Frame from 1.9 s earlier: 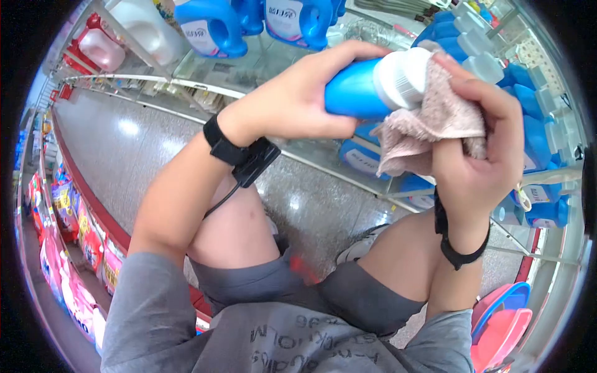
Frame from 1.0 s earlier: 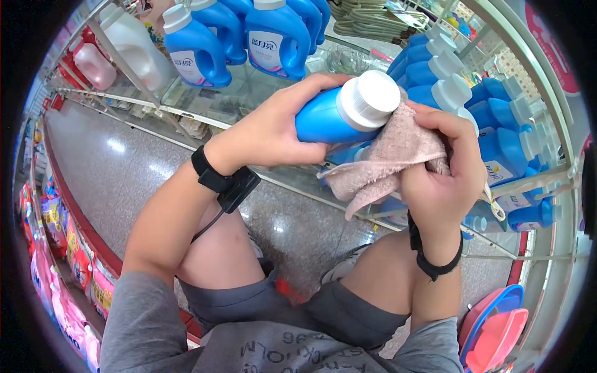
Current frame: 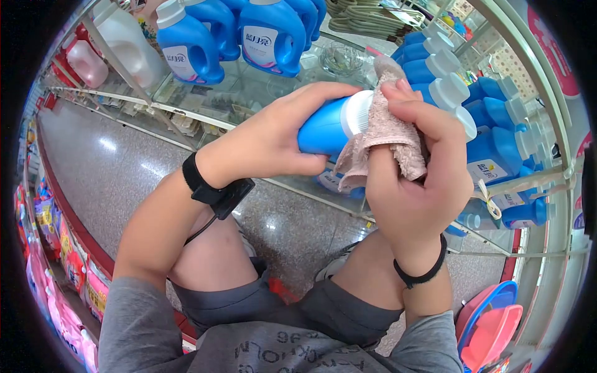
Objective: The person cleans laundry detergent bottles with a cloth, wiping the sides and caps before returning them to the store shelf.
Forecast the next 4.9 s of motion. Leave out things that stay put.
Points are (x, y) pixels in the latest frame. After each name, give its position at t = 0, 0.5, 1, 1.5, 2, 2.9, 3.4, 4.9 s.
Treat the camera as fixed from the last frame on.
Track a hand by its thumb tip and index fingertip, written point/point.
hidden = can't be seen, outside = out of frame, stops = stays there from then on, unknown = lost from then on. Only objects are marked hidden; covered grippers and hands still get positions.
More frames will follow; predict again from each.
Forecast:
pink cloth: (382, 131) (373, 138) (381, 112) (337, 171) (338, 207) (410, 174) (394, 174) (392, 175)
blue detergent bottle: (331, 127) (326, 128) (326, 129) (329, 100) (335, 112) (331, 136) (332, 144) (341, 145)
left hand: (321, 159)/(355, 93) (320, 158)/(356, 93) (319, 159)/(352, 96) (316, 127)/(329, 61) (321, 145)/(345, 74) (313, 163)/(357, 104) (317, 168)/(367, 113) (329, 167)/(375, 116)
right hand: (389, 128)/(396, 101) (372, 140)/(366, 113) (368, 152)/(363, 132) (339, 188)/(331, 178) (368, 172)/(358, 158) (440, 143)/(447, 119) (403, 151)/(406, 127) (400, 158)/(400, 138)

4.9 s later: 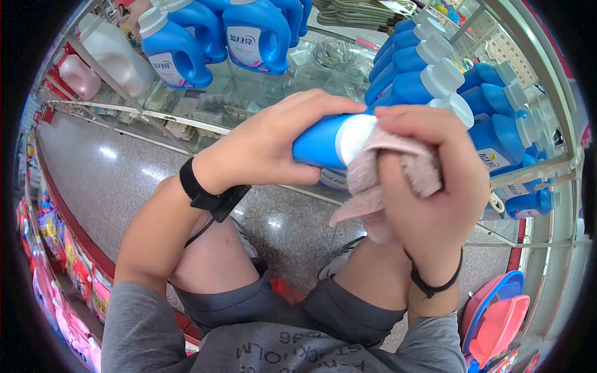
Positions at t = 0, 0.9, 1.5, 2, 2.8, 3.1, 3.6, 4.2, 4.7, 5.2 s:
pink cloth: (378, 173) (373, 183) (355, 171) (351, 174) (358, 175) (363, 166) (356, 166) (355, 173) (366, 187) (364, 167)
blue detergent bottle: (326, 142) (322, 122) (314, 120) (307, 120) (311, 120) (317, 120) (319, 123) (327, 129) (331, 131) (323, 106)
left hand: (316, 166)/(361, 109) (278, 132)/(322, 82) (287, 128)/(315, 81) (287, 132)/(323, 86) (286, 133)/(322, 87) (287, 133)/(323, 86) (309, 146)/(336, 93) (324, 151)/(339, 94) (304, 154)/(338, 96) (306, 133)/(325, 73)
right hand: (388, 153)/(383, 132) (393, 144)/(386, 110) (374, 131)/(377, 108) (359, 114)/(354, 92) (372, 106)/(367, 92) (381, 105)/(381, 84) (388, 131)/(386, 101) (379, 143)/(377, 116) (399, 149)/(406, 134) (397, 115)/(403, 104)

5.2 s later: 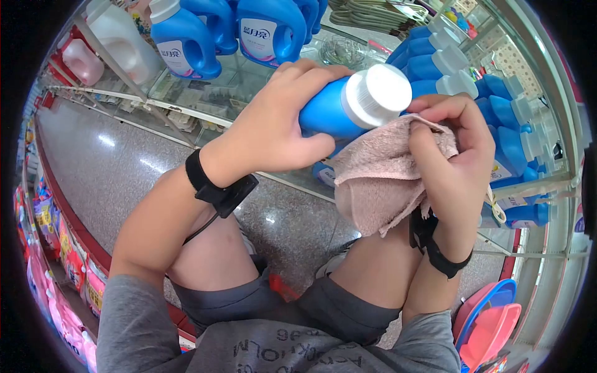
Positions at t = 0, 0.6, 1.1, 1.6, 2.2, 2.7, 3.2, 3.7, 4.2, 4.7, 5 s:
pink cloth: (382, 173) (343, 216) (349, 195) (340, 191) (335, 185) (338, 185) (335, 221) (362, 245) (352, 200) (398, 198) (411, 207)
blue detergent bottle: (343, 108) (342, 84) (336, 85) (300, 89) (299, 91) (312, 77) (315, 83) (332, 74) (350, 55) (355, 47) (359, 48)
left hand: (323, 134)/(347, 75) (332, 118)/(314, 54) (313, 95)/(307, 60) (319, 104)/(320, 50) (318, 134)/(311, 55) (315, 103)/(297, 31) (293, 128)/(285, 84) (308, 111)/(304, 65) (329, 85)/(321, 50) (330, 72)/(319, 44) (342, 72)/(321, 40)
right hand: (419, 125)/(425, 114) (340, 164)/(346, 116) (351, 132)/(346, 92) (330, 145)/(335, 95) (345, 131)/(346, 95) (350, 121)/(376, 91) (311, 174)/(314, 146) (320, 204)/(314, 181) (333, 193)/(333, 175) (426, 160)/(454, 137) (443, 162)/(479, 141)

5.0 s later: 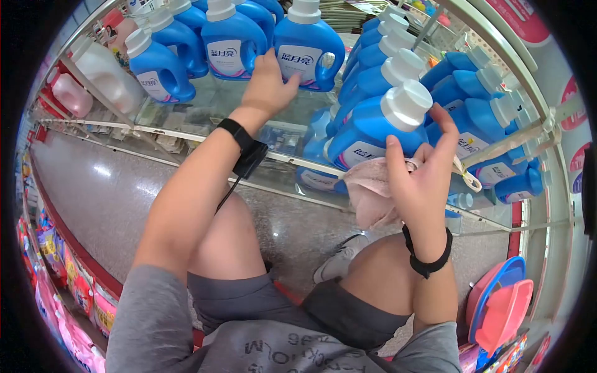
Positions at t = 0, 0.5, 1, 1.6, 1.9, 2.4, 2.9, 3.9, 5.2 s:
pink cloth: (373, 189) (372, 204) (346, 193) (300, 182) (300, 184) (303, 177) (312, 175) (331, 169) (372, 181)
blue detergent bottle: (308, 51) (333, 23) stops
blue detergent bottle: (378, 131) (371, 129) (340, 113) (273, 97) (263, 92) (271, 83) (288, 70) (304, 57) (333, 28)
blue detergent bottle: (373, 86) (373, 86) (373, 86) (373, 86) (373, 86) (373, 86) (373, 86) (373, 86) (385, 101)
left hand: (299, 76)/(277, 51) (356, 161)/(356, 103) (332, 152)/(329, 93) (276, 131)/(270, 78) (266, 122)/(258, 71) (272, 111)/(261, 63) (289, 90)/(274, 59) (300, 69)/(283, 49) (366, 126)/(356, 84)
right hand: (398, 140)/(433, 112) (378, 148)/(411, 115) (348, 135)/(376, 93) (292, 122)/(312, 67) (290, 120)/(311, 68) (296, 114)/(326, 73) (303, 112)/(338, 74) (342, 112)/(356, 96) (390, 121)/(420, 95)

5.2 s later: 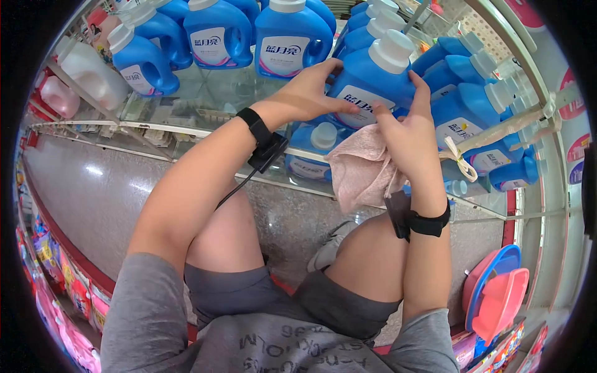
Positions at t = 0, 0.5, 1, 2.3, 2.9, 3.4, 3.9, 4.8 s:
pink cloth: (362, 168) (347, 165) (307, 151) (299, 152) (299, 139) (299, 142) (294, 122) (279, 126)
blue detergent bottle: (373, 84) (352, 77) (293, 63) (277, 47) (289, 35) (296, 35) (291, 36) (291, 36)
left hand: (355, 110)/(343, 69) (336, 106)/(324, 64) (285, 91)/(270, 59) (275, 78)/(257, 44) (283, 68)/(264, 34) (286, 65)/(264, 32) (298, 130)/(307, 90) (246, 87)/(260, 91)
right hand: (379, 105)/(411, 79) (357, 97)/(388, 66) (305, 83)/(333, 43) (282, 85)/(328, 46) (290, 68)/(333, 36) (292, 70)/(314, 54) (312, 54)/(319, 49) (315, 96)/(305, 96)

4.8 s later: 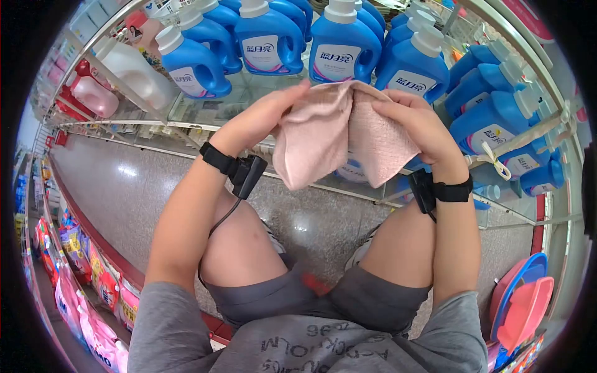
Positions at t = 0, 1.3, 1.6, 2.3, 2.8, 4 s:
pink cloth: (340, 131) (315, 118) (329, 114) (384, 88) (398, 92) (366, 89)
blue detergent bottle: (268, 41) (268, 41) (268, 41) (267, 39) (268, 39) (261, 66)
left hand: (309, 93)/(318, 97) (304, 83)/(316, 78) (287, 70)/(312, 63) (301, 58)/(292, 44) (301, 54)/(295, 46) (261, 87)/(262, 86)
right hand: (374, 104)/(363, 104) (335, 156)/(328, 140) (379, 72)/(372, 67) (407, 69)/(400, 67) (420, 73)/(412, 69) (388, 66)/(382, 62)

